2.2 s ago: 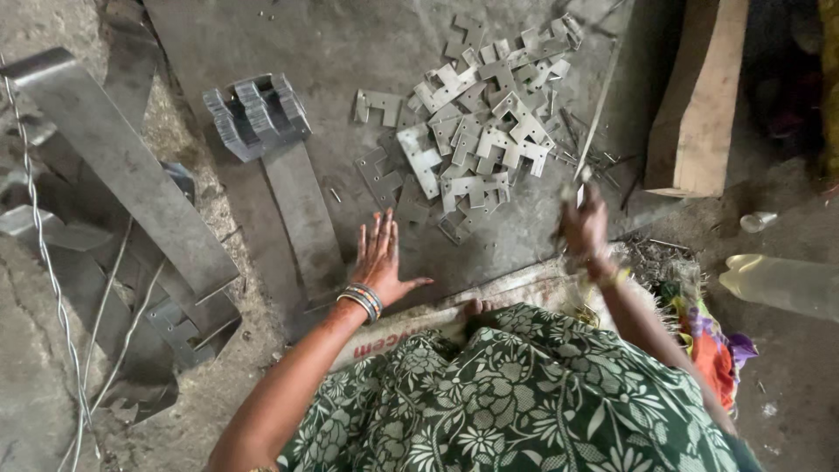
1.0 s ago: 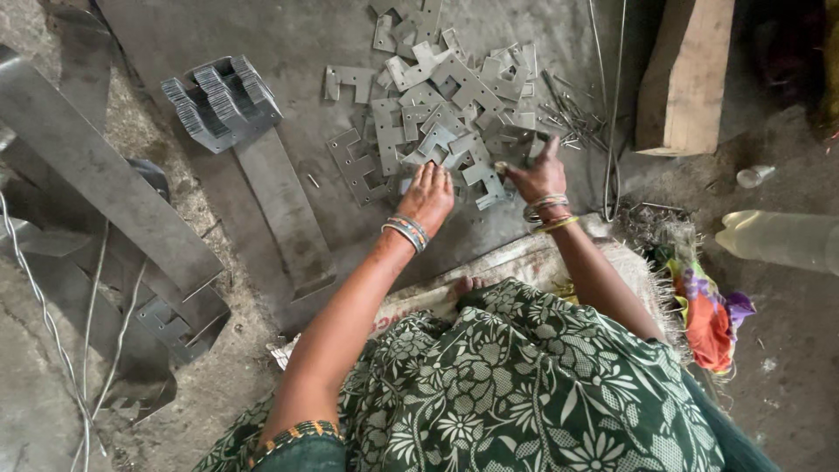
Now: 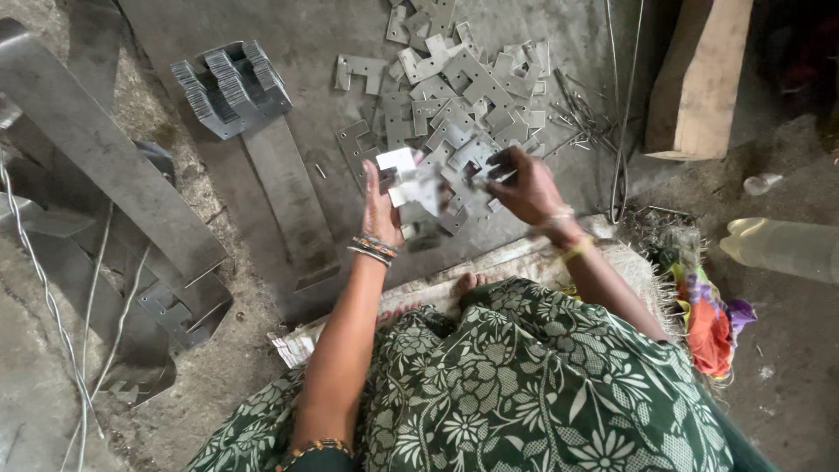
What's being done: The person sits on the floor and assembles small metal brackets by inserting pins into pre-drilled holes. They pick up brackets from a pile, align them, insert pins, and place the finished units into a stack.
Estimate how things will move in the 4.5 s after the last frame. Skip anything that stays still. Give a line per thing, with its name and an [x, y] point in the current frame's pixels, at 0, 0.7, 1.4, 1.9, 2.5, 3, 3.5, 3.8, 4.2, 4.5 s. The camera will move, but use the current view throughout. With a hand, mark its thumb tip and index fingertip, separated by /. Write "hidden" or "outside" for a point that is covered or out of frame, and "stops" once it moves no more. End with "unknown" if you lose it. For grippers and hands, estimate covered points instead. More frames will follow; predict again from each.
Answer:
thick stack of E-shaped metal plates: [406, 184] [402, 207] [394, 207] [387, 225] [387, 220] [399, 222] [405, 214] stops
left hand: [362, 166]/[419, 159] [409, 183]/[421, 197] [384, 194]/[398, 193] [373, 195]/[384, 195] [376, 191]/[397, 195] [375, 189]/[404, 191] [377, 184]/[414, 189] [368, 186]/[414, 196] [384, 191]/[394, 188] [366, 195]/[397, 192]
right hand: [490, 193]/[502, 171] [460, 171]/[476, 133] [451, 165]/[451, 138] [454, 166]/[437, 155] [453, 208]/[449, 187] [476, 119]/[487, 85] [475, 108]/[492, 70] [454, 150]/[447, 139] [461, 153]/[462, 133] [457, 149]/[458, 128]

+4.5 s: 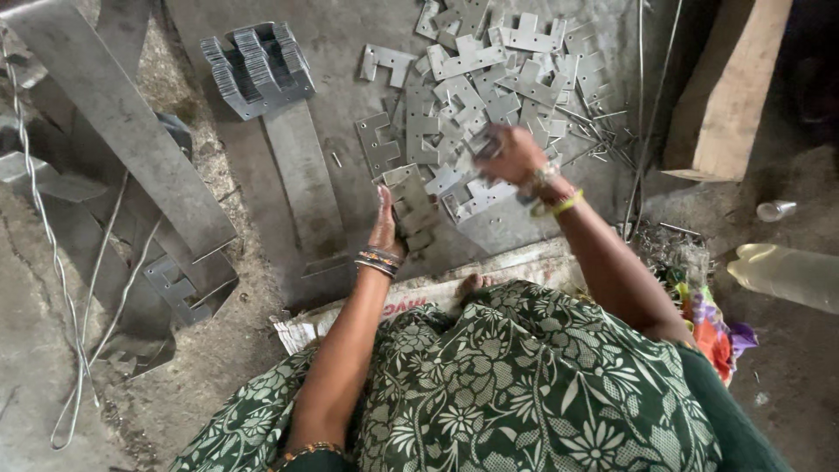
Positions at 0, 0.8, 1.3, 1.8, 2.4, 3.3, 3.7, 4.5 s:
thick stack of E-shaped metal plates: [412, 207] [412, 211] [426, 209] [427, 213] [424, 212] [426, 209] [419, 213] [431, 218]
E-shaped metal plate: [480, 199] [480, 199] [480, 199] [480, 199] [480, 199] [450, 224] hidden hidden
left hand: [379, 188]/[409, 188] [388, 188]/[385, 189] [416, 194]/[428, 193] [402, 190]/[412, 190] [407, 196]/[427, 197] [394, 187]/[420, 190] [407, 195]/[429, 202] [431, 195]/[443, 190]
right hand: [474, 150]/[476, 129] [495, 157]/[525, 138] [532, 171]/[530, 161] [529, 160]/[541, 139] [501, 172]/[511, 166] [490, 187]/[479, 173] [523, 125]/[525, 83] [538, 149]/[539, 135]

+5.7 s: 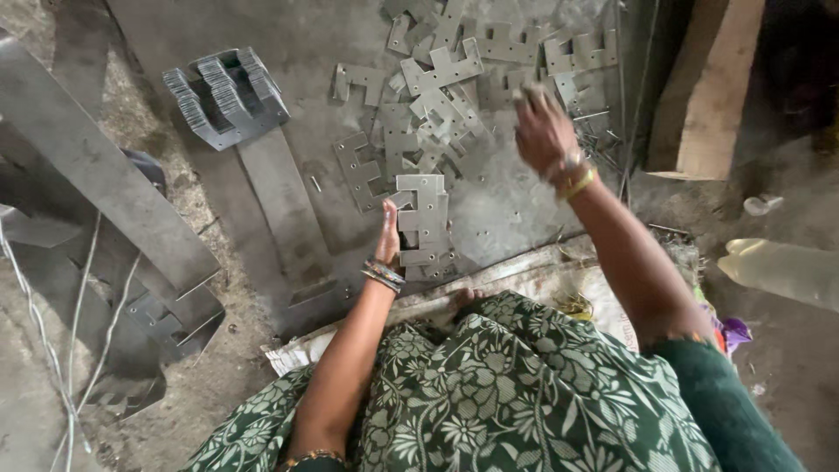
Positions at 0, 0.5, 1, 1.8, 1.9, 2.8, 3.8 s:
thick stack of E-shaped metal plates: [423, 226] [421, 217] [422, 219] [424, 217] [427, 213] [424, 221] [389, 218]
E-shaped metal plate: [579, 55] [579, 55] [579, 55] [568, 55] [564, 68] hidden hidden
left hand: [387, 195]/[394, 190] [400, 212]/[428, 202] [403, 205]/[411, 195] [393, 208]/[425, 201] [401, 209]/[419, 196] [388, 198]/[417, 198] [345, 208]/[389, 207]
right hand: [514, 130]/[511, 97] [506, 100]/[509, 78] [509, 118]/[500, 96] [573, 74]/[575, 54] [574, 81]/[576, 67] [525, 110]/[514, 94] [436, 113]/[439, 83]

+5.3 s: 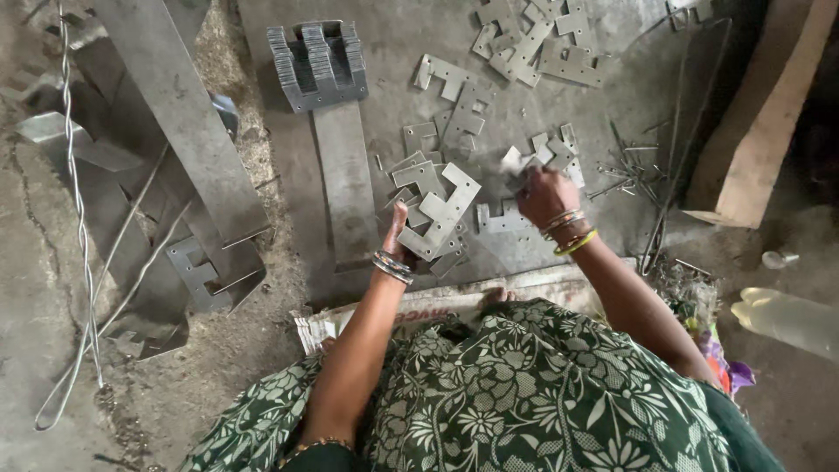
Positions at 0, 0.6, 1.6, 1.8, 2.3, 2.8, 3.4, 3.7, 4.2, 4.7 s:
thick stack of E-shaped metal plates: [434, 216] [455, 223] [457, 255] [452, 259] [472, 246] [474, 242] [479, 246] [475, 251] [475, 255] [483, 254]
left hand: [397, 201]/[434, 198] [443, 213]/[448, 210] [485, 242]/[478, 226] [462, 259]/[451, 224] [434, 212]/[456, 207] [436, 204]/[449, 194] [438, 208]/[462, 221] [435, 220]/[436, 199] [430, 222]/[452, 213] [472, 265]/[479, 234]
right hand: [516, 188]/[527, 174] [485, 229]/[491, 193] [476, 271]/[496, 223] [478, 269]/[479, 229] [480, 262]/[500, 215] [485, 273]/[506, 222] [485, 275]/[511, 228] [478, 272]/[509, 222] [487, 269]/[510, 224] [489, 275]/[509, 227]

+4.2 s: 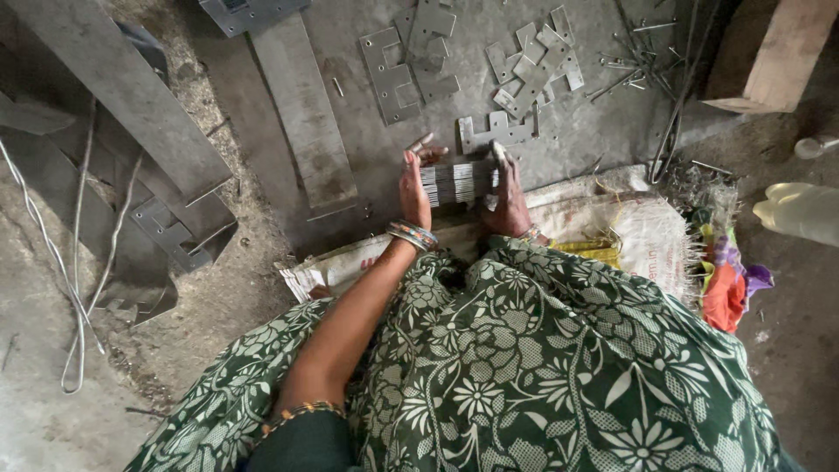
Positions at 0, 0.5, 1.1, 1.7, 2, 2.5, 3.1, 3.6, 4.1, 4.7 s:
thick stack of E-shaped metal plates: [459, 182] [470, 180] [417, 157] [268, 35] [258, 35] stops
thin stack of E-shaped metal plates: hidden hidden hidden hidden hidden hidden hidden [392, 104] [373, 116] [417, 137]
left hand: [410, 151]/[435, 137] [463, 193]/[467, 158] [435, 166]/[405, 153] [293, 84]/[268, 3] [301, 76]/outside [384, 117]/[388, 79] [387, 140]/[394, 100] [394, 144]/[416, 126] [385, 134]/[396, 120] [430, 121]/[427, 113]
right hand: [480, 195]/[500, 142] [483, 202]/[501, 146] [503, 202]/[522, 149] [501, 205]/[514, 157] [522, 181]/[528, 145] [613, 91]/[672, 68] [595, 74]/[617, 48] [583, 82]/[589, 64] [550, 75]/[544, 40] [503, 123]/[485, 94]

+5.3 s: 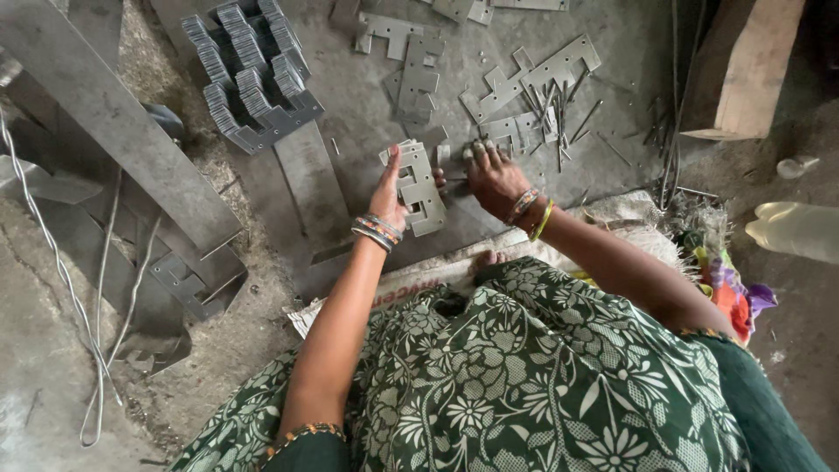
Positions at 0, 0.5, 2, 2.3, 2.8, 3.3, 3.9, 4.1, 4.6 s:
thin stack of E-shaped metal plates: [417, 187] [419, 180] [420, 176] [419, 180] [417, 185] [406, 195] [383, 190] [386, 196] [390, 192]
left hand: [393, 149]/[422, 155] [399, 155]/[416, 158] [428, 164]/[429, 160] [437, 171]/[433, 166] [425, 171]/[413, 162] [378, 164]/[418, 176] [336, 160]/[393, 168] [349, 162]/[400, 173] [367, 159]/[402, 169]
right hand: [472, 174]/[468, 146] [540, 109]/[522, 90] [454, 189]/[445, 178] [451, 193]/[446, 187] [493, 143]/[499, 139] [531, 136]/[518, 106] [478, 170]/[482, 168] [521, 129]/[531, 128] [515, 188]/[519, 181]

